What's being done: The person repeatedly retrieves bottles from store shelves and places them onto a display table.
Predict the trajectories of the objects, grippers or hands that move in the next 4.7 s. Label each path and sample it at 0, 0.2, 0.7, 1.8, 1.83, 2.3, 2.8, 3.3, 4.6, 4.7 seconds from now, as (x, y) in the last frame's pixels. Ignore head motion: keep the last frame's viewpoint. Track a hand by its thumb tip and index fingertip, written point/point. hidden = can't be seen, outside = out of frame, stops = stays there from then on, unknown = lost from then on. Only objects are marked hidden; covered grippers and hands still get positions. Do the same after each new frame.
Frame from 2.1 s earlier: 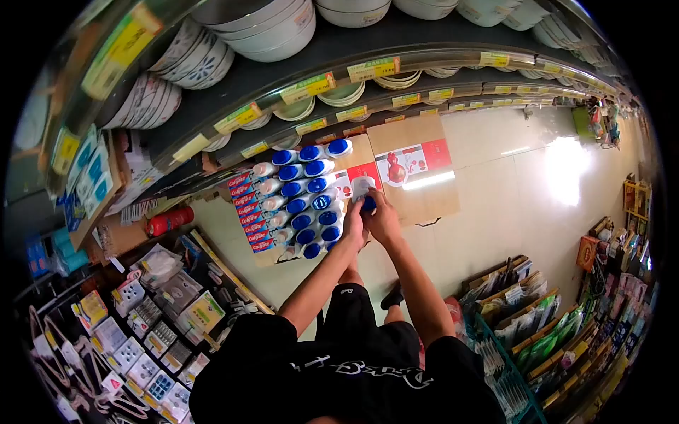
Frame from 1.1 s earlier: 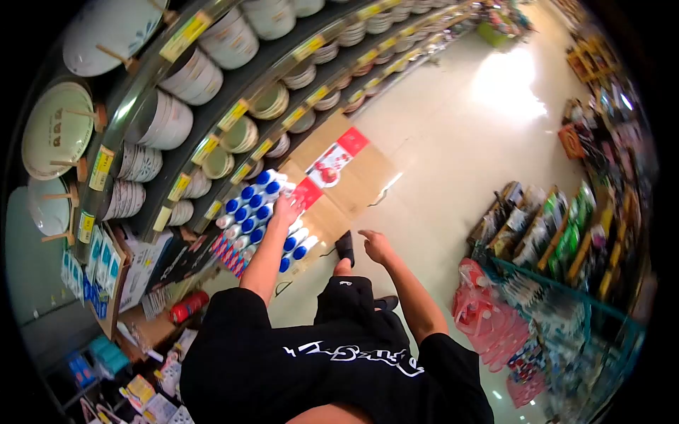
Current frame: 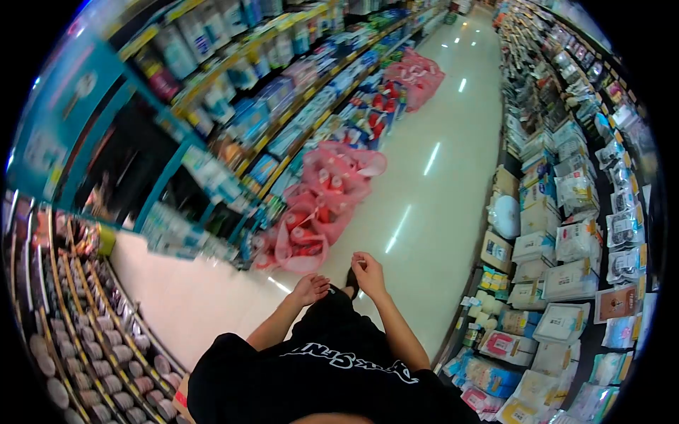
left hand: (315, 272)/(324, 276) (378, 217)/(381, 222) (456, 163)/(452, 166) (506, 69)/(504, 70) (505, 68)/(504, 70) (496, 54)/(494, 56) (484, 33)/(482, 35) (479, 24)/(477, 25) outside outside
right hand: (352, 263)/(354, 254) (402, 225)/(406, 216) (483, 181)/(486, 180) (511, 78)/(513, 79) (511, 77)/(513, 78) (504, 49)/(503, 49) (490, 34)/(489, 35) (481, 25)/(481, 25) (457, 1)/(455, 1) outside

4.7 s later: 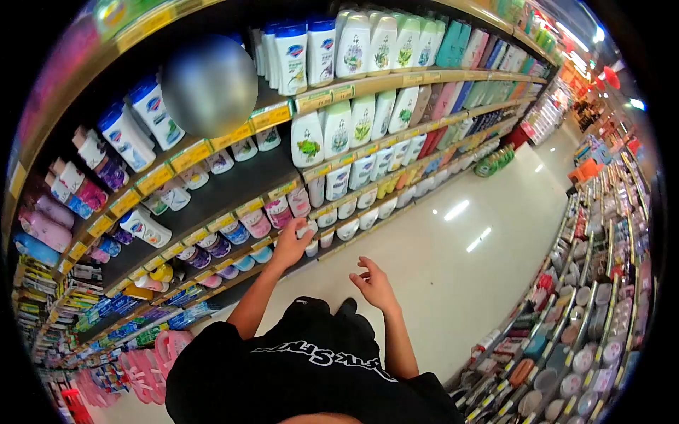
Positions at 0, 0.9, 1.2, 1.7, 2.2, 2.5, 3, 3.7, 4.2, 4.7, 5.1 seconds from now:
white bottle with bright green cap: (307, 139) (314, 150) (326, 169) (372, 245) (320, 390) outside outside outside hidden hidden hidden
left hand: (310, 231)/(302, 220) (316, 162)/(310, 140) (327, 176)/(315, 157) (382, 250)/(363, 244) (318, 394)/(307, 387) outside outside outside unknown
right hand: (352, 277)/(361, 259) (330, 151)/(329, 129) (344, 167)/(335, 144) (369, 232)/(352, 225) (300, 389)/(285, 386) outside outside outside unknown

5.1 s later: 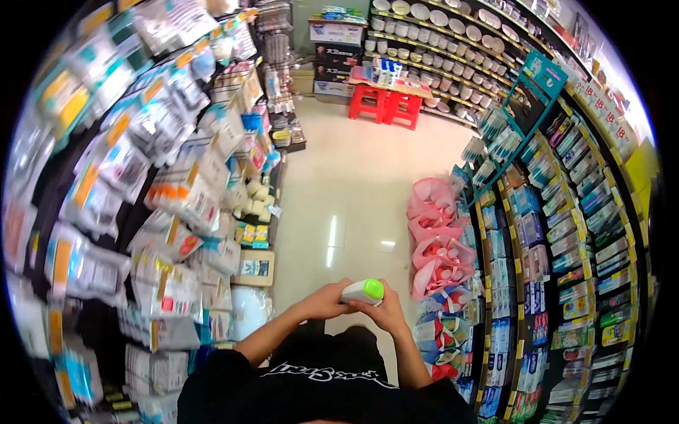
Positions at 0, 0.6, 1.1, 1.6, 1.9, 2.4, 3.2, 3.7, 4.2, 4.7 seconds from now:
white bottle with bright green cap: (363, 293) (395, 163) (397, 116) (412, 91) (411, 80) (406, 68) (396, 72) (396, 72) (396, 72) hidden
left hand: (358, 309)/(356, 291) (399, 158)/(394, 152) (397, 111)/(397, 106) (411, 85)/(408, 84) (413, 71)/(410, 72) (409, 63)/(405, 61) (398, 66)/(397, 67) (406, 67)/(405, 69) (416, 80)/(419, 85) (401, 102)/(405, 110)
right hand: (353, 302)/(364, 289) (398, 148)/(402, 137) (400, 98)/(401, 94) (412, 76)/(415, 73) (414, 69)/(414, 66) (408, 61)/(408, 58) (399, 65)/(399, 64) (410, 75)/(411, 76) (416, 90)/(419, 94) (408, 98)/(410, 103)

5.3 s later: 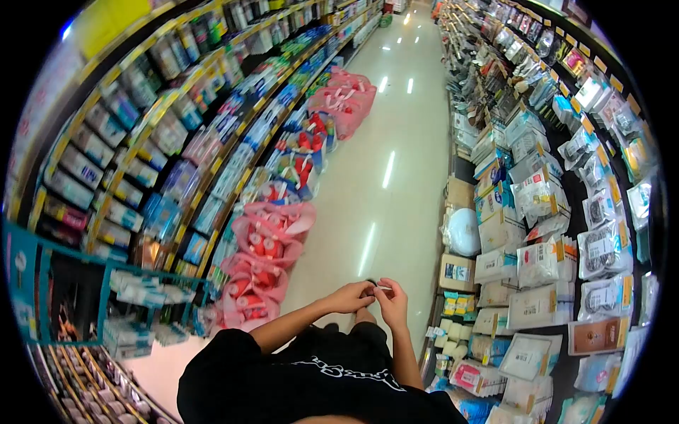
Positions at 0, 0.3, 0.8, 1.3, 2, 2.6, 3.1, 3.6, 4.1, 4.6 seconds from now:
left hand: (372, 300)/(373, 291) (391, 225)/(388, 221) (388, 126)/(384, 127) (407, 61)/(405, 64) (408, 47)/(405, 51) (410, 21)/(409, 23) (401, 14)/(398, 16) (381, 6)/(378, 8) outside outside
right hand: (376, 289)/(380, 280) (407, 206)/(409, 201) (408, 104)/(409, 99) (416, 78)/(421, 75) (415, 39)/(414, 38) (409, 29)/(409, 31) (402, 14)/(402, 14) (384, 1)/(383, 1) outside outside

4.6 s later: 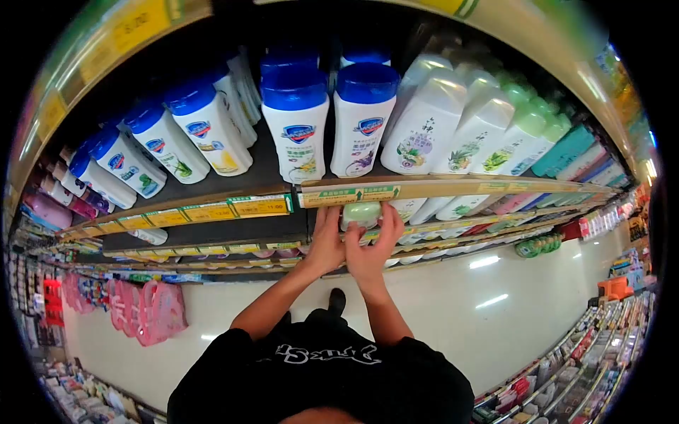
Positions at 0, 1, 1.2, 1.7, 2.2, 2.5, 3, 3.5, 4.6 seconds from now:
white bottle with pale green cap: (361, 215) (158, 381) (145, 387) (102, 393) (81, 386) (70, 374) (54, 355) (40, 340) (33, 323)
left hand: (357, 229)/(347, 199) (151, 381)/(143, 369) (136, 385)/(132, 379) (92, 388)/(94, 388) (74, 382)/(77, 383) (63, 370)/(65, 370) (47, 352)/(50, 352) (38, 340)/(38, 341) (31, 321)/(31, 323)
right hand: (355, 225)/(384, 203) (138, 371)/(132, 361) (122, 378)/(119, 370) (84, 384)/(84, 384) (68, 381)/(69, 381) (58, 364)/(60, 365) (44, 346)/(46, 349) (34, 336)/(36, 340) (29, 322)/(29, 322)

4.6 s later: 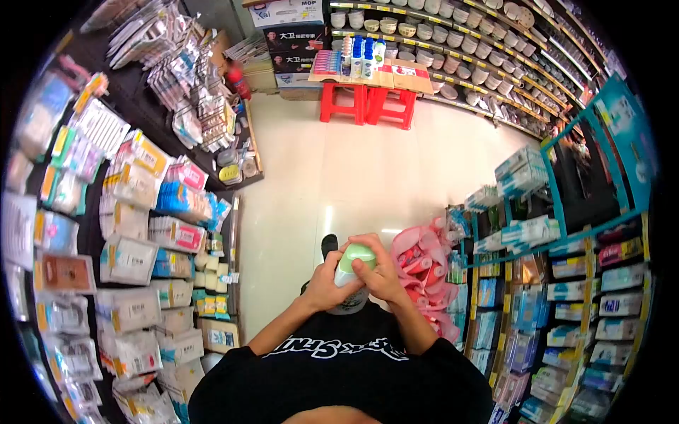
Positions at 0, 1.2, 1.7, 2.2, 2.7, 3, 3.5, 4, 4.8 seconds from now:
white bottle with pale green cap: (352, 273) (396, 56) (393, 51) (380, 56) (379, 54) (378, 53) (378, 53) hidden hidden
left hand: (363, 278)/(349, 255) (397, 52)/(395, 45) (394, 49)/(391, 45) (383, 52)/(381, 52) (387, 49)/(380, 49) (393, 56)/(395, 57) (406, 87)/(415, 93) (383, 147)/(391, 158) (313, 354)/(317, 364)
right hand: (352, 260)/(351, 239) (399, 41)/(400, 37) (393, 42)/(395, 40) (381, 50)/(383, 49) (382, 50)/(384, 48) (394, 54)/(396, 55) (409, 90)/(412, 93) (387, 157)/(388, 161) (325, 355)/(326, 364)

